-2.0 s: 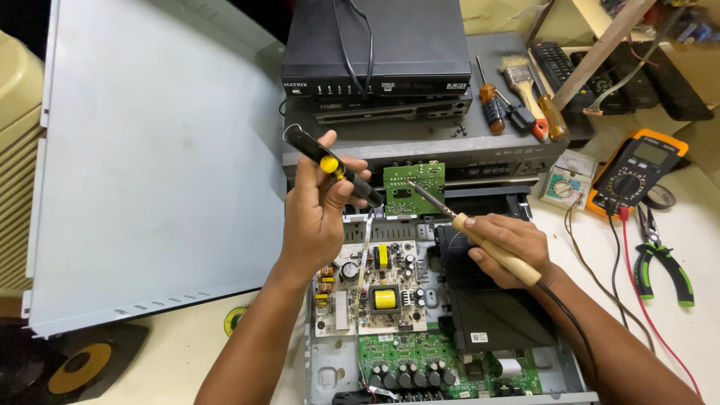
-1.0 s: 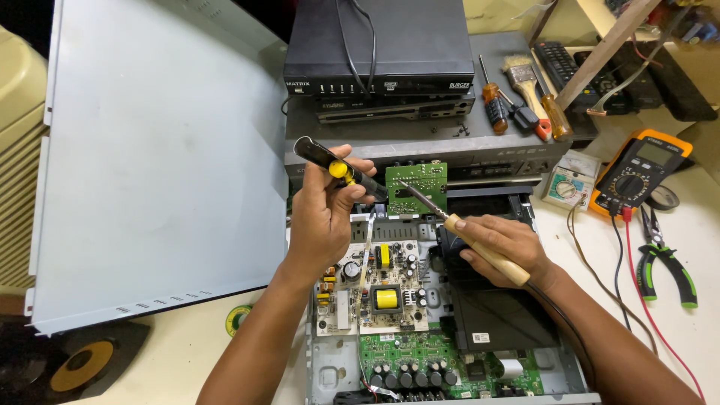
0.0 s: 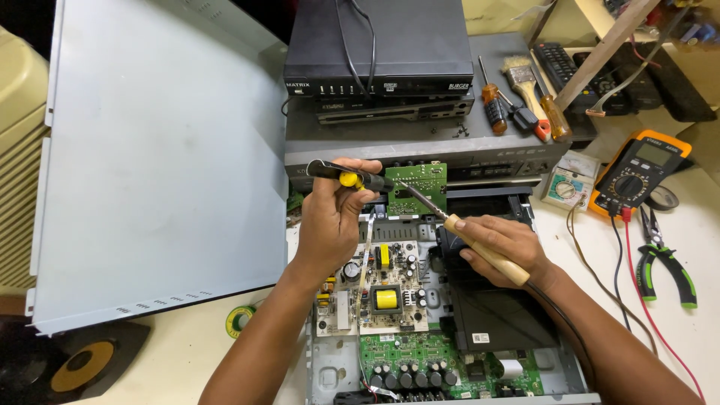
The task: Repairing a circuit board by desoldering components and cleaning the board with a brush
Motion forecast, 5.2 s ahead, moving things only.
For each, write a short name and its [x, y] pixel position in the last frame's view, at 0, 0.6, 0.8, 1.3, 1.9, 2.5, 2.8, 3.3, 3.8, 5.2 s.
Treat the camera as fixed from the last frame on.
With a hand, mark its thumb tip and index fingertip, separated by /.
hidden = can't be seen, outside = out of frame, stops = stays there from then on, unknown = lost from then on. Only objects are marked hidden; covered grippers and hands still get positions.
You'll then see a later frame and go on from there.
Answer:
black and yellow desoldering pump: [352, 177] [360, 183] [363, 186] [400, 219] [339, 165] [338, 166] [335, 162] [329, 163] [337, 166] [363, 180]
soldering iron with wooden handle: [466, 233] [477, 232] [479, 232] [480, 231] [481, 231] [480, 232] [472, 234] stops
left hand: [367, 185]/[360, 164] [374, 192]/[367, 171] [382, 195]/[373, 175] [405, 212]/[409, 195] [361, 185]/[296, 138] [355, 181]/[336, 150] [355, 178]/[311, 131] [347, 174]/[331, 140] [348, 177]/[346, 146] [379, 191]/[381, 171]
right hand: [463, 248]/[456, 226] [473, 250]/[466, 223] [474, 251]/[467, 223] [476, 248]/[470, 222] [478, 249]/[472, 223] [478, 249]/[471, 224] [469, 250]/[461, 226] stops

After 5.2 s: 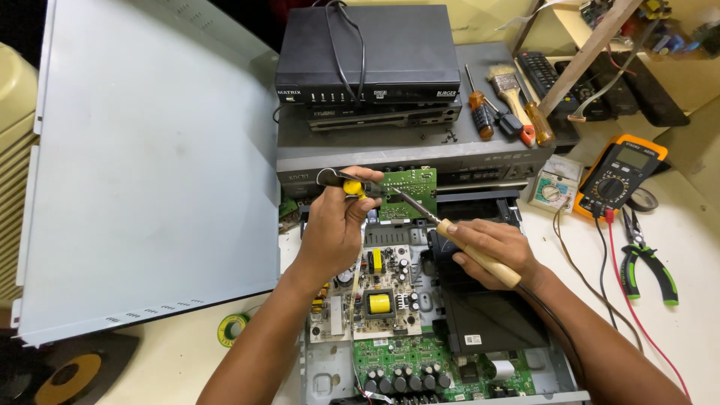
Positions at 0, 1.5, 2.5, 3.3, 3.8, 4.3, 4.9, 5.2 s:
black and yellow desoldering pump: [354, 186] [319, 164] [325, 166] [331, 172] [352, 183] [359, 194] [368, 200] [375, 209]
left hand: [370, 196]/[371, 177] [346, 190]/[281, 132] [347, 190]/[322, 151] [337, 189]/[311, 156] [364, 196]/[353, 156] [372, 202]/[365, 178] [381, 207]/[376, 183] [388, 214]/[387, 190]

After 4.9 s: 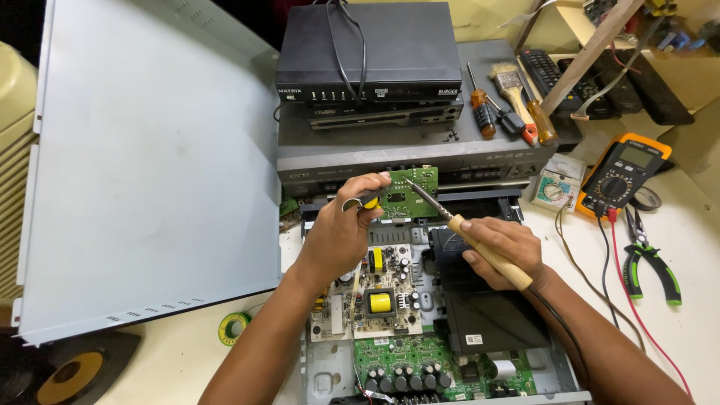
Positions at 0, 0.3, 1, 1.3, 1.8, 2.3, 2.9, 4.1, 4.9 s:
black and yellow desoldering pump: [368, 199] [376, 208] [323, 171] [332, 180] [333, 172] [343, 183] [352, 188] [337, 174] [331, 170]
left hand: [381, 207]/[377, 182] [388, 214]/[388, 190] [345, 191]/[276, 135] [344, 195]/[336, 167] [352, 186]/[322, 138] [359, 194]/[352, 165] [368, 197]/[364, 176] [366, 189]/[299, 137] [349, 190]/[297, 142]
right hand: [467, 250]/[460, 225] [466, 250]/[460, 225] [458, 254]/[450, 229] [455, 254]/[447, 232] [455, 255]/[447, 233] [455, 254]/[446, 232] [455, 254]/[448, 233] [464, 254]/[456, 230] [456, 255]/[448, 233]

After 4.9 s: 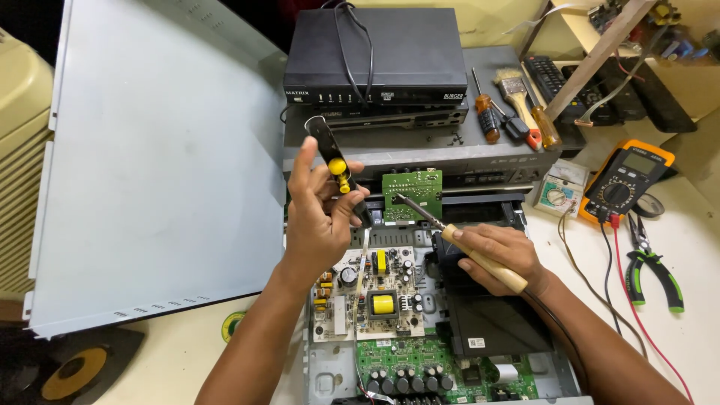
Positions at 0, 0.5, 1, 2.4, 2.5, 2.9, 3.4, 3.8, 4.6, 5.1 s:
black and yellow desoldering pump: [339, 171] [336, 174] [339, 178] [361, 187] [362, 189] [370, 196] [358, 193] [334, 172] [354, 177] [347, 174]
left hand: [356, 190]/[306, 142] [355, 185]/[335, 140] [353, 190]/[351, 163] [377, 198]/[376, 173] [379, 198]/[378, 175] [389, 203]/[391, 183] [381, 202]/[378, 180] [357, 190]/[293, 135] [369, 195]/[327, 144] [362, 190]/[339, 153]

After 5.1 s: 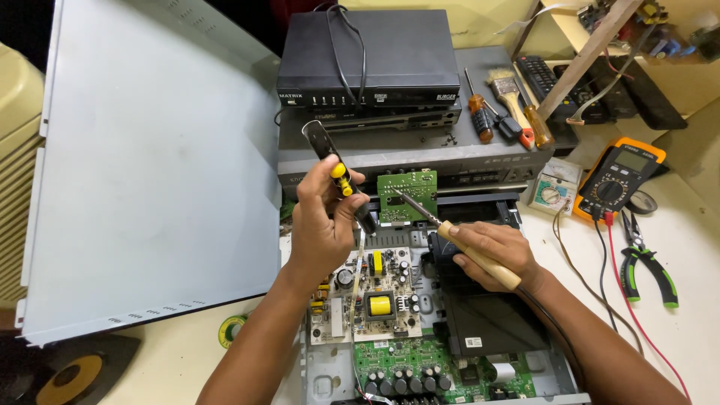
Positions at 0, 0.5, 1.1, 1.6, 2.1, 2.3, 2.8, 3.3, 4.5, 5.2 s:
black and yellow desoldering pump: [340, 177] [325, 172] [318, 169] [328, 176] [347, 186] [352, 189] [384, 210] [336, 174] [329, 170] [339, 181]
left hand: [356, 192]/[331, 156] [343, 182]/[322, 145] [325, 181]/[320, 144] [341, 184]/[340, 165] [360, 192]/[356, 171] [366, 195]/[364, 174] [396, 217]/[397, 192] [354, 184]/[336, 147] [348, 189]/[273, 137] [330, 175]/[317, 144]

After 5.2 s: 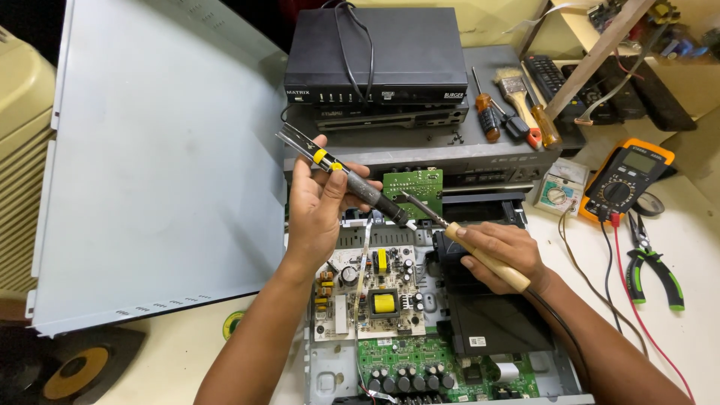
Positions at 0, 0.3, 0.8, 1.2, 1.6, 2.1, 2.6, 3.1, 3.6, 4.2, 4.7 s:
black and yellow desoldering pump: [345, 178] [330, 170] [360, 193] [368, 198] [394, 220] [307, 161] [315, 163] [317, 167] [315, 166] [343, 177] [355, 183]
left hand: [337, 172]/[324, 140] [333, 173]/[324, 150] [379, 204]/[372, 180] [386, 207]/[379, 186] [400, 219]/[398, 199] [325, 168]/[233, 124] [331, 180]/[311, 150] [326, 173]/[297, 126] [324, 175]/[309, 132] [359, 189]/[357, 162] [369, 191]/[370, 171]

